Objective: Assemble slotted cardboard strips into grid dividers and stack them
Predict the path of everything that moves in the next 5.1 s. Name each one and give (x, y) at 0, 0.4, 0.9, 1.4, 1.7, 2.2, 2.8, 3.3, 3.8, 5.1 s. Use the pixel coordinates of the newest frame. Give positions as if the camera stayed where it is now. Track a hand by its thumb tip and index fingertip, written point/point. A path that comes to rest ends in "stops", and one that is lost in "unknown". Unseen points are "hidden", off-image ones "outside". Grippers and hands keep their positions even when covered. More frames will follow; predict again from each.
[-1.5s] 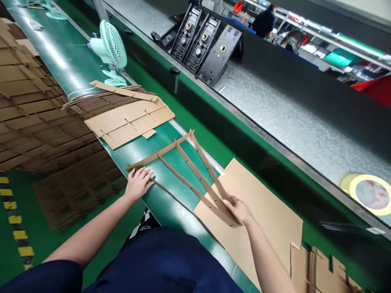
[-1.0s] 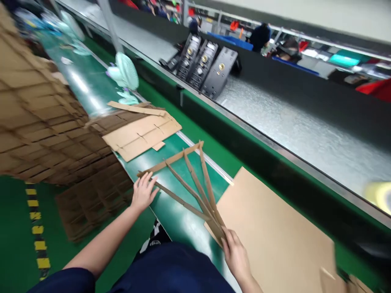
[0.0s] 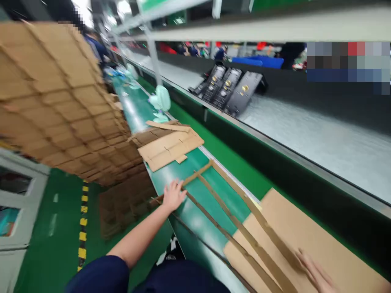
cardboard grid divider: (223, 224) (215, 219) (215, 219) (214, 221) (226, 233) (220, 218) (208, 208) (216, 218) (217, 216) (215, 216)
slotted cardboard strip: hidden hidden hidden hidden hidden (170, 150) (258, 225) outside outside outside
left hand: (185, 193)/(183, 184) (185, 196)/(184, 186) (212, 229)/(217, 220) (216, 233)/(220, 233) (188, 204)/(190, 199) (163, 168)/(163, 160) (199, 247)/(207, 228) outside outside outside

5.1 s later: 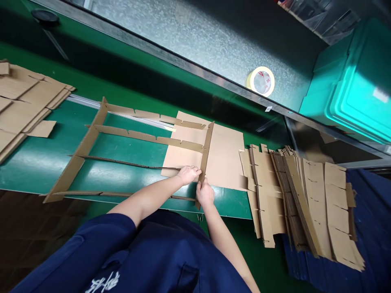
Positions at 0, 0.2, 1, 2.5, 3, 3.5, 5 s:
slotted cardboard strip: (205, 159) (205, 160) (204, 163) (203, 163) (204, 163) (204, 162) (202, 169)
left hand: (196, 174)/(199, 174) (196, 174)/(199, 174) (197, 149)/(200, 151) (195, 130)/(202, 129) (200, 135)/(203, 131) (197, 132)/(208, 126) (182, 174)/(190, 173)
right hand: (200, 181)/(201, 181) (204, 169)/(209, 164) (206, 162)/(208, 157) (206, 166)/(209, 162) (206, 166)/(210, 162) (206, 165)/(209, 161) (207, 160)/(206, 159)

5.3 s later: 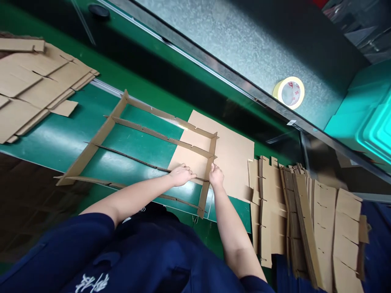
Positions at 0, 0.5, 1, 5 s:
cardboard grid divider: (153, 152) (151, 157) (157, 163) (86, 115)
left hand: (187, 177)/(193, 178) (186, 180)/(191, 173) (138, 190)/(136, 186) (58, 134)/(70, 143)
right hand: (212, 165)/(211, 165) (215, 167)/(219, 161) (204, 186)/(208, 176) (198, 187)/(192, 180)

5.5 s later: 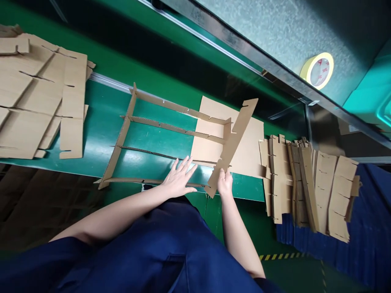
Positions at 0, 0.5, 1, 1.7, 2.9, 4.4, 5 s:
slotted cardboard strip: (232, 146) (215, 144) (209, 146) (209, 146) (209, 147) (207, 151) (207, 153)
left hand: (195, 188)/(196, 166) (194, 189)/(196, 168) (194, 189)/(195, 168) (197, 189)/(196, 186) (204, 161)/(204, 159) (205, 117)/(217, 110) (204, 114)/(215, 111)
right hand: (222, 168)/(218, 166) (211, 168)/(209, 170) (206, 168)/(206, 169) (206, 169)/(206, 170) (208, 162)/(210, 165) (209, 145)/(209, 148) (208, 146)/(208, 149)

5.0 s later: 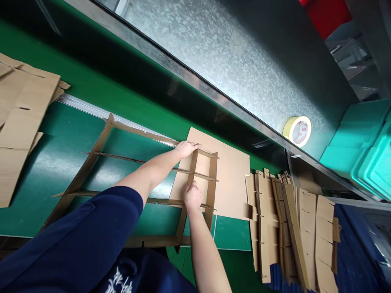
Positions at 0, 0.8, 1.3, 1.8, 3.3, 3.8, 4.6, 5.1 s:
cardboard grid divider: (144, 183) (159, 192) (148, 181) (144, 194) (143, 204) (141, 192) (141, 189) (141, 188)
slotted cardboard strip: (211, 191) (212, 200) (190, 218) outside stops
slotted cardboard strip: (188, 194) (187, 200) (156, 192) stops
slotted cardboard strip: (21, 134) (21, 134) (36, 129) hidden (164, 185) (170, 177) (166, 174) (167, 173)
left hand: (189, 147)/(201, 145) (88, 146)/(79, 131) (36, 177)/(8, 161) (128, 238)/(124, 203) (137, 231)/(138, 206) (153, 240)/(157, 214) (154, 237)/(158, 211) (155, 236)/(158, 211)
right hand: (191, 184)/(191, 186) (183, 196)/(189, 183) (168, 199)/(177, 180) unknown

